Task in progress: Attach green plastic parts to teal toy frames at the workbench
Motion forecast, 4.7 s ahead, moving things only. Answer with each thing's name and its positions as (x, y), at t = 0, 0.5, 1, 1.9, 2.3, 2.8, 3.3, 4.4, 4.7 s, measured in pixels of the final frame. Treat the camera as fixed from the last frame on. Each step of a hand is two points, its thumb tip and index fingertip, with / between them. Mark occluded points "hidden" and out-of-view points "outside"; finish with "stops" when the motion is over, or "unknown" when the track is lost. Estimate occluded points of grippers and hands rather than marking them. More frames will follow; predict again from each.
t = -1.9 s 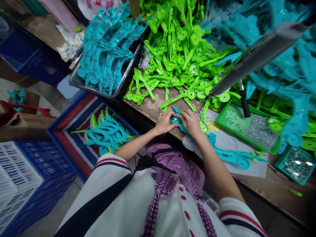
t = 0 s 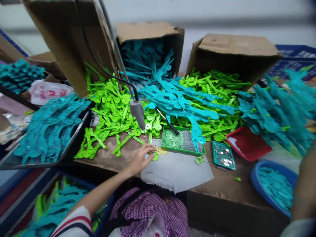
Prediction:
teal plastic toy frame: hidden hidden (182, 101) (156, 157) (158, 157) (160, 158) (160, 158) (159, 158) (158, 161)
teal plastic toy frame: hidden hidden hidden (157, 149) (161, 149) stops
left hand: (155, 154)/(157, 151) (169, 118)/(173, 110) (172, 104)/(174, 101) (173, 182)/(176, 179) (177, 179)/(180, 174) (178, 178)/(180, 174) (178, 177)/(180, 174) (177, 179)/(180, 174) (158, 181)/(163, 173)

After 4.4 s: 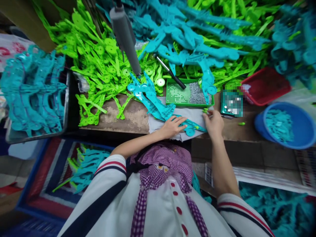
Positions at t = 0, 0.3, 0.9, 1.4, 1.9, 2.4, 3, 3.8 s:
teal plastic toy frame: (165, 117) (165, 118) (164, 117) (173, 132) (172, 138) (173, 134) (176, 134) (194, 158)
small green plastic piece: (197, 127) (197, 127) (197, 130) (203, 138) (203, 135) (203, 135) (205, 134) hidden
small green plastic piece: (205, 111) hidden hidden hidden (161, 128) hidden hidden (152, 126)
left hand: (184, 132)/(187, 128) (167, 135)/(171, 128) (147, 103)/(142, 96) (145, 112)/(141, 114) (143, 128)/(136, 119) (143, 130)/(133, 117) (143, 130)/(134, 118) (155, 126)/(140, 105)

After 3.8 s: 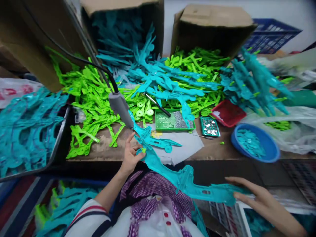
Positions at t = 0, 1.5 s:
left hand: (146, 151)/(132, 133) (148, 142)/(151, 127)
right hand: (232, 191)/(225, 179) (181, 137)/(180, 131)

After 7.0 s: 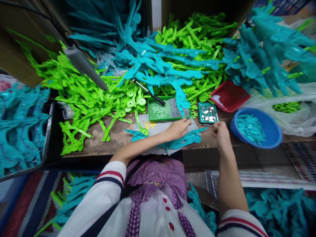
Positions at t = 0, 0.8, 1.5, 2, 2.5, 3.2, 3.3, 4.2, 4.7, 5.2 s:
small green plastic piece: hidden hidden (185, 134) (185, 135) (195, 132) (195, 132) (195, 132) (195, 132) (195, 132) (191, 130)
small green plastic piece: hidden hidden hidden hidden hidden (130, 120) (131, 130) (137, 139) (134, 142) (129, 146)
left hand: (187, 127)/(191, 125) (184, 139)/(189, 138) (185, 138)/(189, 138) (184, 138)/(190, 137) (186, 137)/(192, 135) (141, 145)/(135, 126) (141, 148)/(137, 130) (143, 150)/(140, 135) (143, 151)/(140, 136) (136, 152)/(132, 139)
right hand: (211, 124)/(210, 128) (202, 130)/(202, 132) (195, 128)/(198, 130) (193, 129)/(197, 131) (198, 136)/(201, 132) (131, 125)/(134, 121) (132, 131)/(134, 127) (138, 140)/(138, 139) (137, 141)/(137, 140) (132, 133)/(131, 119)

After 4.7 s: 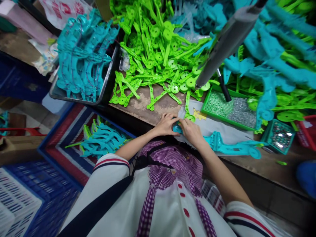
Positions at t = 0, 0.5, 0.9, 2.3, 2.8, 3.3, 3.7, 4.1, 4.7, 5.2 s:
teal plastic toy frame: (215, 143) (211, 142) (232, 154) hidden hidden hidden hidden hidden hidden hidden
teal plastic toy frame: hidden hidden hidden (277, 73) (277, 73) (265, 57) (295, 50) (218, 115) (195, 137) (198, 137)
left hand: (179, 136)/(182, 120) (172, 133)/(175, 119) (177, 130)/(180, 119) (188, 114)/(190, 110) (189, 122)/(192, 113) (189, 127)/(194, 121) (201, 126)/(204, 119) (235, 127)/(236, 128) (210, 155)/(207, 166) (188, 133)/(192, 127)
right hand: (179, 125)/(177, 123) (215, 119)/(217, 102) (284, 176)/(294, 160) unknown

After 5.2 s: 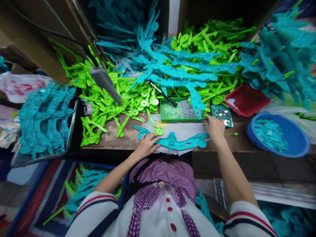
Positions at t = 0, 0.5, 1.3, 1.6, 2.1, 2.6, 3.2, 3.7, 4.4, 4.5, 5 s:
small green plastic piece: hidden hidden (216, 136) (206, 135) hidden hidden (200, 136) stops
small green plastic piece: hidden hidden hidden hidden hidden hidden (155, 128) (143, 135) (140, 134) (139, 135) hidden
left hand: (159, 143)/(160, 136) (187, 143)/(189, 139) (214, 116)/(217, 117) (190, 137)/(197, 136) (188, 141)/(190, 140) (188, 141)/(191, 140) (159, 130)/(158, 125) (142, 141)/(139, 128) (144, 144)/(142, 130) stops
right hand: (205, 119)/(205, 118) (207, 120)/(207, 118) (217, 138)/(217, 135) (206, 137)/(204, 136) (198, 134)/(196, 134) (199, 135)/(197, 133) (158, 127)/(158, 125) (143, 134)/(144, 132) (139, 133)/(142, 133) (138, 135)/(140, 134) (138, 134)/(144, 135)

